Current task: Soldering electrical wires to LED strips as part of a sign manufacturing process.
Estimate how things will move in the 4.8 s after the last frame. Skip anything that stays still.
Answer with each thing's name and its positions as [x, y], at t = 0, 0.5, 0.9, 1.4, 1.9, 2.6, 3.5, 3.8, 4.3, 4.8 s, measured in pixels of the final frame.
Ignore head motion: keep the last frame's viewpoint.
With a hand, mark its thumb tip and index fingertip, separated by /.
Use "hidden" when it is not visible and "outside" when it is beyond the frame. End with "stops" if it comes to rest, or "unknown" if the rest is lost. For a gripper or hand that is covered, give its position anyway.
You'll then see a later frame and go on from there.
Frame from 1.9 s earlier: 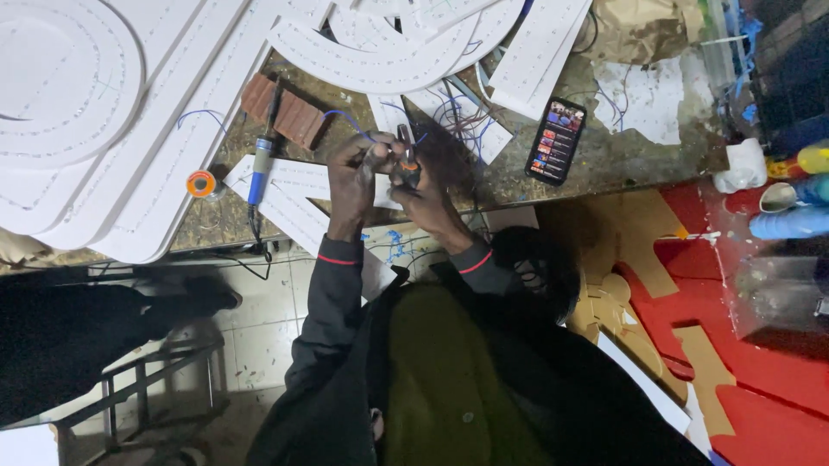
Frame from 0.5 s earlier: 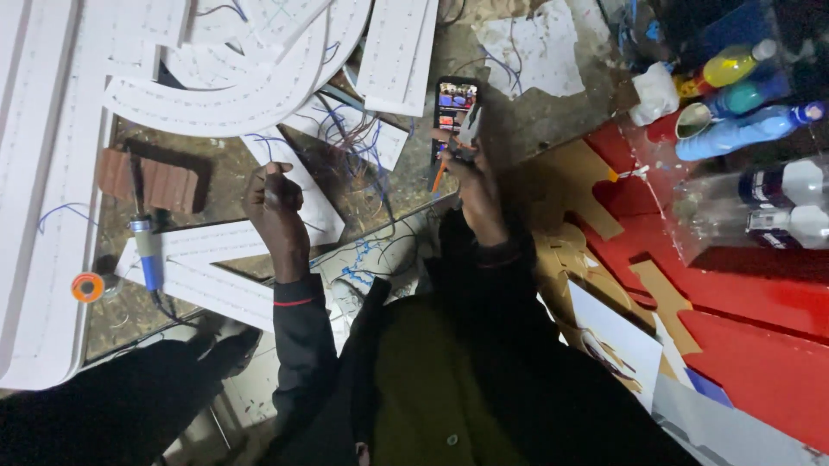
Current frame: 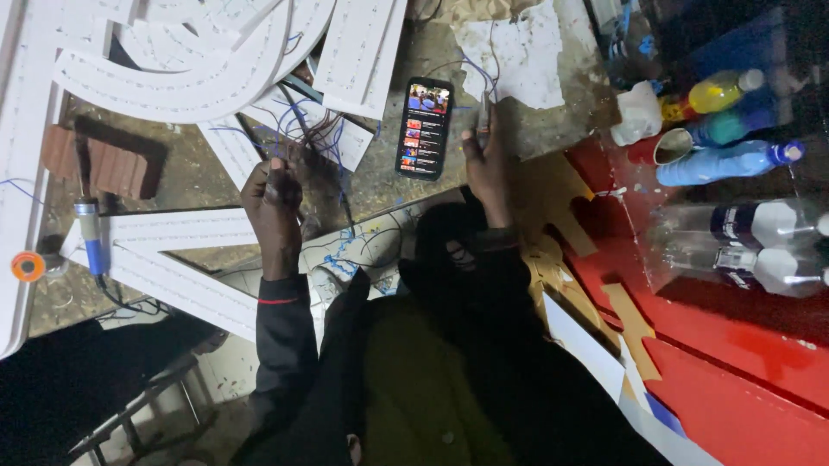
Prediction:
orange-handled pliers: [483, 127] [472, 111] stops
blue-handled soldering iron: [87, 215] [87, 215] [87, 215] [94, 222] [114, 215] [208, 185] [216, 177] [207, 175] [200, 159] [186, 153]
orange solder spool: [27, 267] [27, 267] [27, 267] [27, 267] [27, 267] [13, 256] [114, 222] [118, 213] [93, 215] [93, 215]
short blue wire: [246, 136] [240, 141] [221, 152] [197, 176] [189, 178] [178, 179] hidden hidden [190, 166] [190, 166]
left hand: [275, 158]/[292, 175] [260, 173]/[275, 177] [238, 197]/[240, 191] [113, 248]/[78, 237] [119, 242]/[96, 247] [59, 266]/[29, 246] [141, 236]/[138, 223] [144, 226]/[141, 211] [166, 231]/[171, 212] [223, 234]/[193, 202]
right hand: [458, 132]/[485, 103] [382, 158]/[374, 142] [256, 212]/[238, 194] [200, 225]/[187, 215] [176, 237]/[162, 208] [180, 226]/[184, 214] [180, 231]/[189, 209] [171, 232]/[182, 205] [182, 208]/[180, 185] [172, 202]/[171, 179]

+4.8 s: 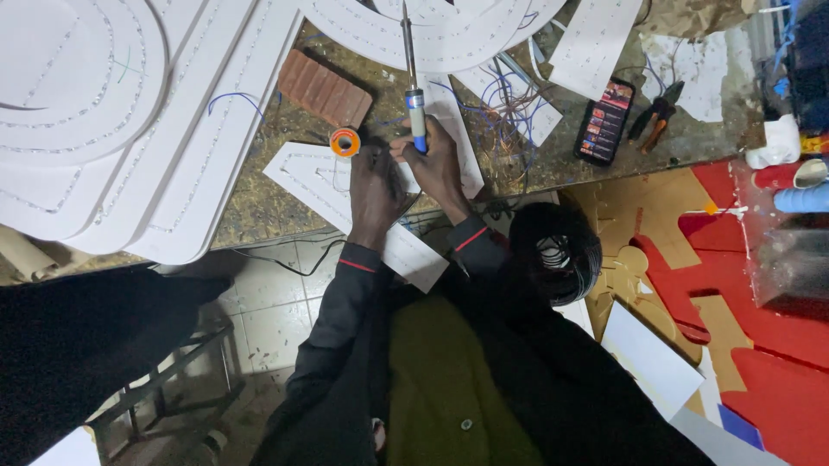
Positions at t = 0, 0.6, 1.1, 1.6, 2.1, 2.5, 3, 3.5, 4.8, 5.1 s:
blue-handled soldering iron: [414, 102] [443, 96] [421, 102] [485, 97] [469, 142] [471, 143] [462, 142] [471, 145] [498, 160] [491, 161]
short blue wire: [391, 122] [391, 122] [391, 122] [391, 122] [391, 122] [391, 122] [396, 106] [352, 175] [409, 174] [411, 174]
left hand: [409, 187]/[394, 152] [406, 164]/[401, 143] [404, 160]/[389, 140] [404, 174]/[397, 142] [372, 129]/[373, 111] [370, 120]/[357, 118] [375, 107]/[371, 108] [323, 115]/[301, 118] [403, 141]/[399, 141] [405, 143]/[405, 144]
right hand: [406, 143]/[405, 123] [424, 138]/[430, 122] [408, 137]/[419, 116] [448, 117]/[449, 120] [447, 164]/[446, 159] [445, 163]/[444, 159] [442, 164]/[443, 148] [462, 163]/[451, 154] [517, 163]/[506, 149] [508, 167]/[502, 152]

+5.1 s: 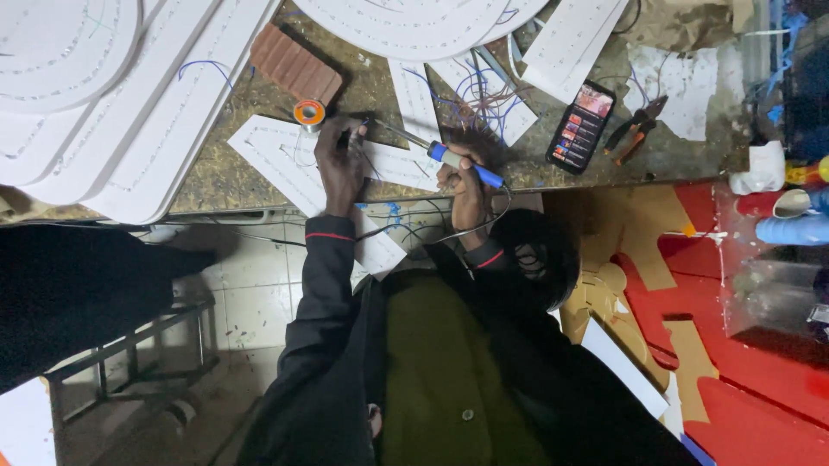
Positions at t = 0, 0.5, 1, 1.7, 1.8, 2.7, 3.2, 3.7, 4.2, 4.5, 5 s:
right hand: [466, 161]/[463, 147] [463, 157]/[452, 143] [461, 156]/[450, 144] [462, 157]/[451, 145] [462, 157]/[450, 145] [461, 158]/[454, 144] [459, 155]/[449, 142] stops

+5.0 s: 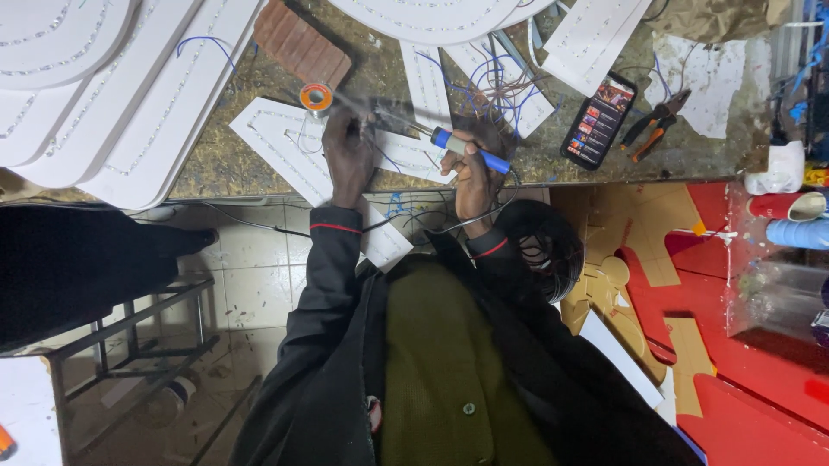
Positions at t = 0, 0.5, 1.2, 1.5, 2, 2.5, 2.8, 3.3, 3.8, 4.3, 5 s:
blue-handled soldering iron: [443, 137] [445, 137] [464, 112] [459, 118] [464, 126] [490, 122] [504, 122] [532, 121] [546, 122] [519, 113] [459, 131]
short blue wire: [381, 150] [372, 148] [366, 148] [366, 149] [371, 144] [370, 95] [374, 88] [381, 77] stops
short brown wire: hidden hidden hidden hidden hidden hidden hidden hidden [487, 68] [377, 41] [360, 114]
left hand: [368, 116]/[364, 120] [365, 111]/[366, 117] [360, 110]/[361, 115] [360, 110]/[361, 116] [362, 106]/[361, 113] [353, 58]/[348, 70] [377, 62]/[368, 58] [468, 87]/[469, 87] [472, 89]/[491, 63] [381, 34]/[380, 21] [363, 110]/[366, 100]
right hand: [469, 146]/[458, 130] [473, 143]/[460, 129] [481, 129]/[478, 108] [482, 136]/[474, 116] [496, 138]/[478, 120] [516, 138]/[502, 119] [528, 142]/[516, 120] [547, 149]/[548, 124] [557, 151]/[556, 126] [532, 141]/[534, 116] [485, 148]/[476, 127]

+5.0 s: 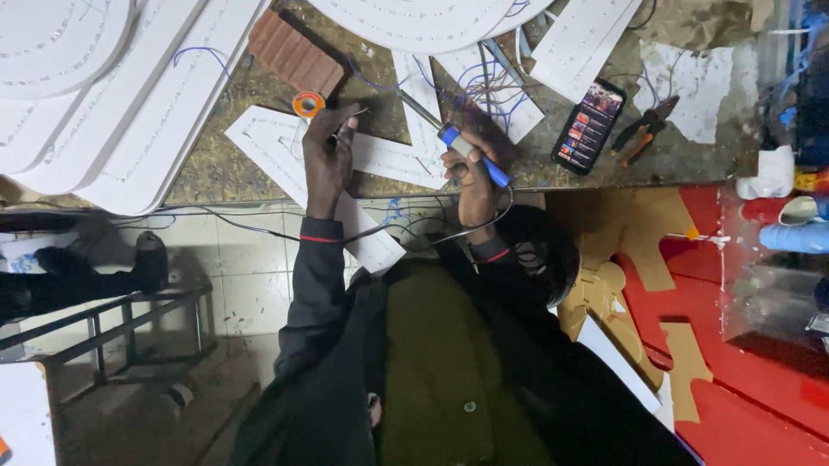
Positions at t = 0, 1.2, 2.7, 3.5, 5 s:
blue-handled soldering iron: [451, 136] [434, 154] stops
short brown wire: [352, 119] [355, 137] stops
left hand: [356, 115]/[358, 106] [352, 127]/[352, 134] [353, 132]/[356, 134] [350, 127]/[353, 131] [355, 140]/[354, 135]
right hand: [476, 153]/[468, 132] [460, 163]/[448, 149] stops

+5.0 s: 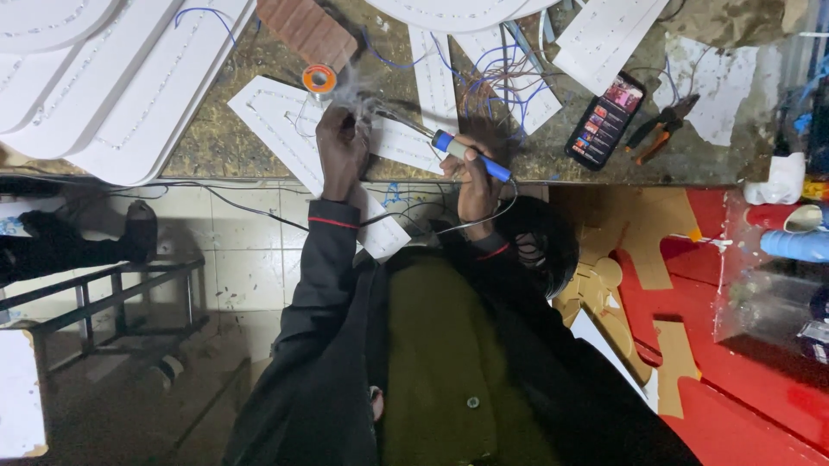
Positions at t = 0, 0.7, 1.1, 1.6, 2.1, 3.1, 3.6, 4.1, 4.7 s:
blue-handled soldering iron: [443, 141] [439, 140] [460, 131] [498, 125] [522, 127] [508, 123] [467, 98] [428, 105] [443, 133]
short blue wire: hidden hidden hidden hidden hidden [418, 75] [416, 122] [399, 131] [363, 144]
left hand: [363, 120]/[362, 115] [364, 110]/[365, 101] [353, 100]/[359, 104] [391, 25]/[382, 37] [431, 77]/[434, 80] [394, 94]/[395, 90] [393, 135]/[395, 132] [391, 136]/[394, 131] [355, 114]/[356, 116]
right hand: [470, 151]/[460, 134] [467, 149]/[456, 133] [485, 147]/[476, 129] [516, 144]/[512, 127] [539, 150]/[535, 130] [521, 151]/[521, 126] [438, 125]/[447, 120] [415, 136]/[419, 130] [470, 147]/[460, 133]

